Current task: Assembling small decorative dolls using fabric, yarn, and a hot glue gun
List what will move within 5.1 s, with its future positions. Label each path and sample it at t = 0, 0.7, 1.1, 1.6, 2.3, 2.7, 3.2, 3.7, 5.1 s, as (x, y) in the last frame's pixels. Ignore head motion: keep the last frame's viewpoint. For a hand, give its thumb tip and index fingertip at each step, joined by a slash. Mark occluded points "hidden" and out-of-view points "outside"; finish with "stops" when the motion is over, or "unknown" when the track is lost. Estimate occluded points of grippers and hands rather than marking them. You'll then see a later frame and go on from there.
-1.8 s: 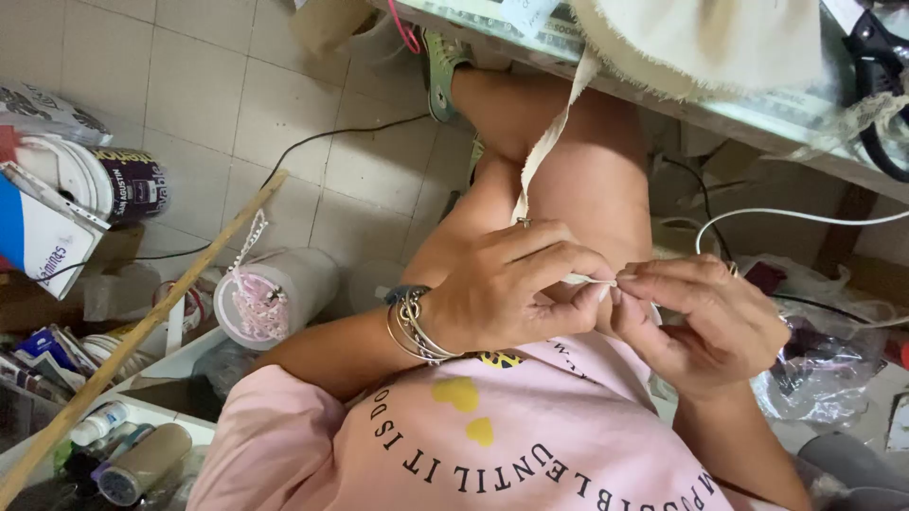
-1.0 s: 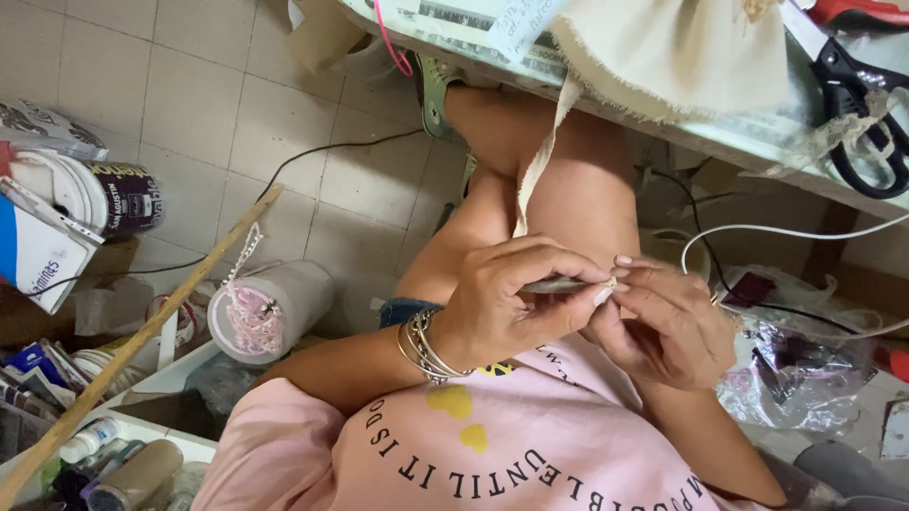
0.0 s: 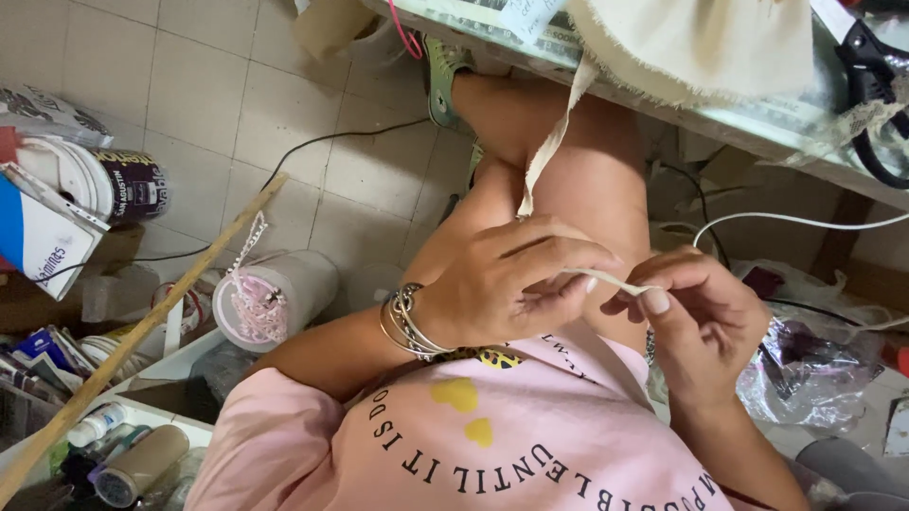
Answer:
cream fabric strip: (531, 182) (572, 224) (550, 217) (570, 195) (528, 204) (532, 197) (531, 196) stops
left hand: (585, 281)/(610, 257) (537, 246)/(541, 226) (541, 221)/(560, 194) (579, 304)/(595, 270) (573, 291)/(590, 268) (572, 282)/(578, 265) (575, 294)/(574, 272) (581, 292)/(580, 269) (592, 297)/(595, 270)
right hand: (650, 291)/(648, 290) (627, 378)/(635, 385) (569, 382)/(555, 376) (602, 299)/(599, 289) (605, 282)/(613, 277) (606, 292)/(612, 255) (608, 272)/(623, 268) (602, 289)/(614, 279) (607, 288)/(618, 275)

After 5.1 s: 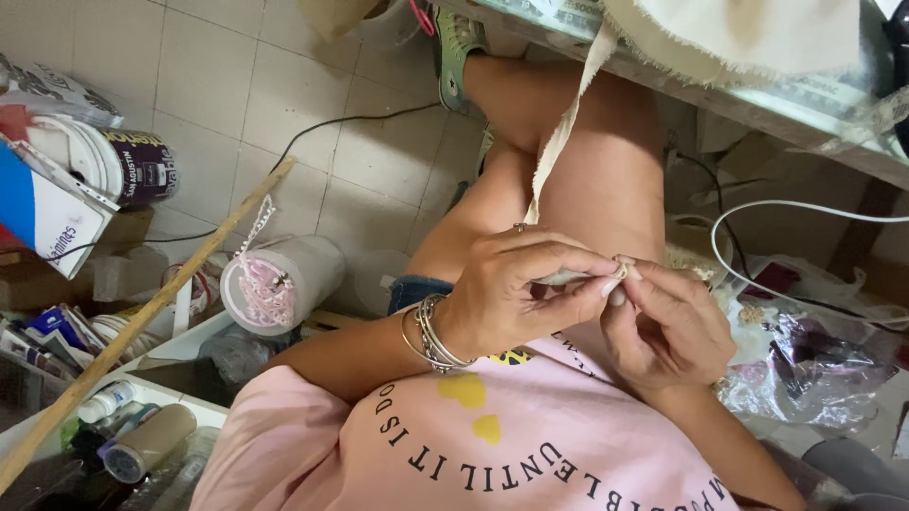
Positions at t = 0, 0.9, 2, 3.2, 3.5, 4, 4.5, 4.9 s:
cream fabric strip: (540, 182) (540, 180) (546, 178) (547, 172) (555, 175) (562, 167) stops
left hand: (604, 294)/(609, 267) (588, 281)/(603, 274) (601, 281)/(606, 259) (614, 260)/(619, 248) (617, 270)/(623, 248) (617, 262)/(621, 244) (625, 271)/(635, 246) (622, 261)/(630, 244)
right hand: (618, 284)/(631, 272) (613, 290)/(621, 285) (641, 277)/(638, 272) (641, 264)/(648, 257) (650, 260)/(649, 257) (635, 275)/(627, 260) (651, 265)/(641, 249) (633, 273)/(626, 254)

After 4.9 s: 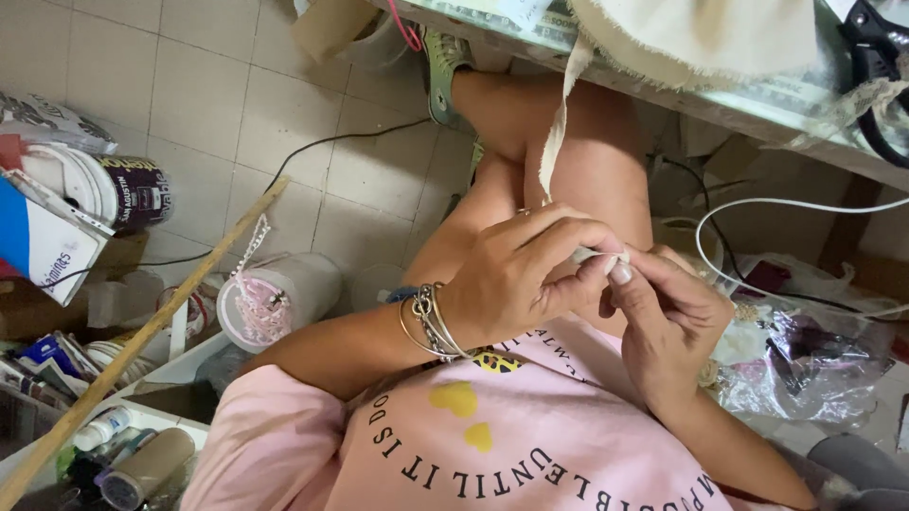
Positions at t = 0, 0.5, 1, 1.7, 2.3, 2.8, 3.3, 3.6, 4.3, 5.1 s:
cream fabric strip: (547, 170) (545, 173) (537, 170) (552, 168) (548, 156) (596, 172) (568, 157) (579, 166) (572, 154) (564, 154)
left hand: (604, 258)/(610, 241) (601, 268)/(603, 248) (583, 263)/(579, 254) (614, 269)/(625, 244) (604, 271)/(602, 255) (625, 275)/(644, 257) (665, 257)/(665, 238) (667, 269)/(674, 242) (656, 262)/(663, 239) (640, 270)/(644, 260)
right hand: (617, 270)/(610, 252) (612, 274)/(608, 254) (613, 289)/(615, 258) (643, 257)/(645, 258) (631, 276)/(632, 240) (654, 294)/(654, 284) (679, 266)/(684, 260) (690, 268)/(682, 258) (663, 274)/(668, 270) (653, 292)/(666, 256)

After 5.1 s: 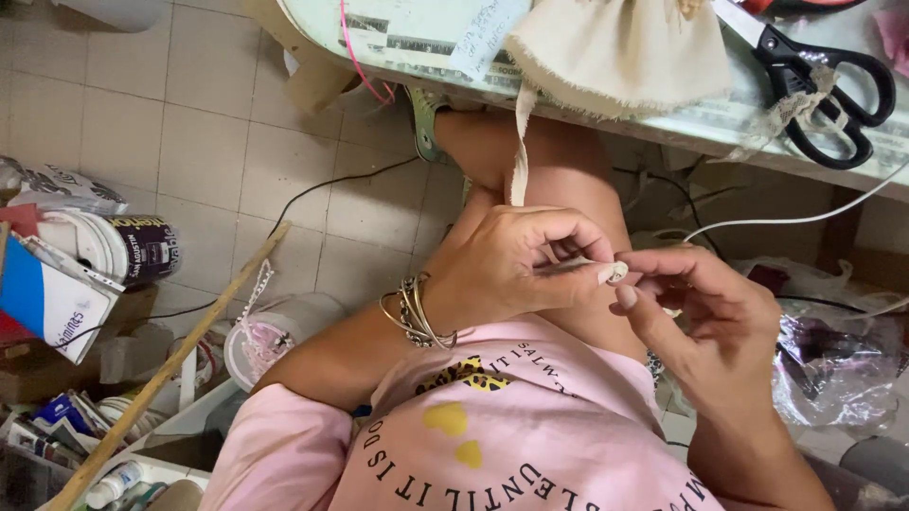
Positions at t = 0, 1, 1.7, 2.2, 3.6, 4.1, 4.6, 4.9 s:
cream fabric strip: (520, 177) (506, 178) (497, 177) (509, 172) (516, 183) (510, 173) (503, 171) (494, 177)
blonde doll in cream dress: (625, 40) (625, 40) outside (464, 17) stops
metal tweezers: hidden hidden hidden hidden outside (873, 94) (696, 211) (605, 271)
clear plastic bag of pink craft supplies: (898, 35) (898, 35) (898, 35) (898, 35) outside hidden hidden hidden
left hand: (598, 281)/(602, 271) (543, 262)/(553, 251) (489, 254)/(493, 254) (496, 239)/(505, 243) (539, 252)/(547, 251) (558, 250)/(559, 243) (552, 267)/(552, 250) (558, 273)/(554, 254)
right hand: (622, 299)/(630, 264) (599, 255)/(610, 207) (580, 75)/(586, 48) (652, 41)/outside outside unknown

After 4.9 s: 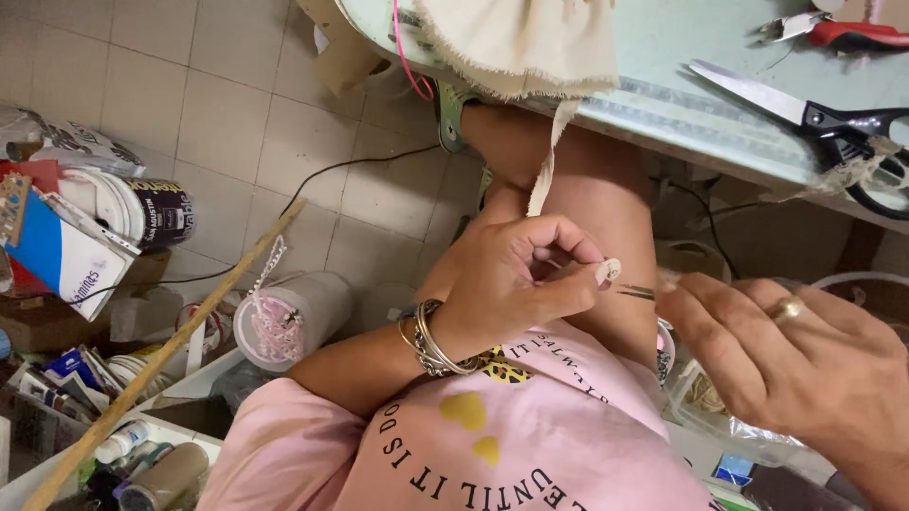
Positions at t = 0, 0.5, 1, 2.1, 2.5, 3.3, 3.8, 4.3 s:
cream fabric strip: (541, 187) (539, 187) (539, 186) (559, 184) (559, 176) (559, 185) (555, 187) (564, 190)
metal tweezers: (646, 294) (641, 287) (638, 283) (634, 293) (662, 303) (817, 56) stops
left hand: (597, 291)/(595, 272) (596, 296)/(597, 277) (597, 291)/(598, 277) (612, 273)/(595, 269) (602, 264)/(587, 252) (609, 293)/(607, 267) (609, 287)/(618, 268) (623, 296)/(624, 275)
right hand: (715, 296)/(679, 274) (708, 288)/(667, 274) (706, 292)/(667, 274) (648, 296)/(633, 300) (673, 324)/(654, 306) (633, 289)/(635, 257) (651, 277)/(656, 271) (665, 271)/(660, 267)

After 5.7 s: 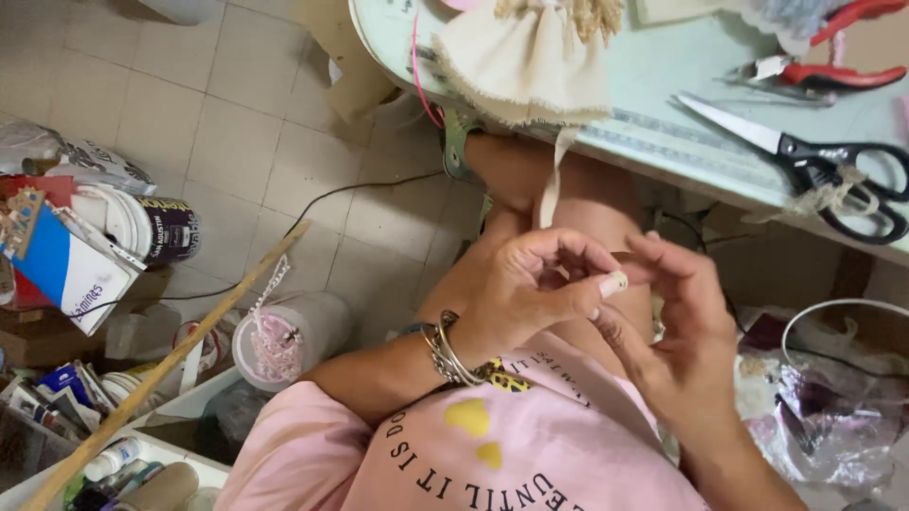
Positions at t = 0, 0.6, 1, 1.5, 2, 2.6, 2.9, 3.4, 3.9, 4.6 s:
cream fabric strip: (548, 203) (611, 214) (599, 213) (559, 193) (545, 189) (583, 195) (559, 201) (570, 200) (584, 205) (617, 198)
black-handled scissors: (804, 159) (804, 159) (804, 159) (809, 153) (723, 295) (610, 355) (613, 325) (619, 304) (630, 284) (655, 292)
left hand: (601, 299)/(609, 273) (586, 288)/(586, 261) (581, 284)/(579, 259) (574, 266)/(566, 245) (549, 252)/(542, 234) (534, 248)/(518, 229) (545, 263)/(533, 244) (563, 252)/(543, 243) (581, 266)/(577, 239) (606, 280)/(611, 258)
right hand: (597, 319)/(639, 244) (617, 275)/(612, 254) (621, 276)/(620, 258) (825, 200)/(839, 141) (733, 378)/(732, 282) (598, 424)/(572, 349) (588, 400)/(574, 322) (578, 379)/(575, 288) (583, 346)/(566, 262) (588, 350)/(563, 264)

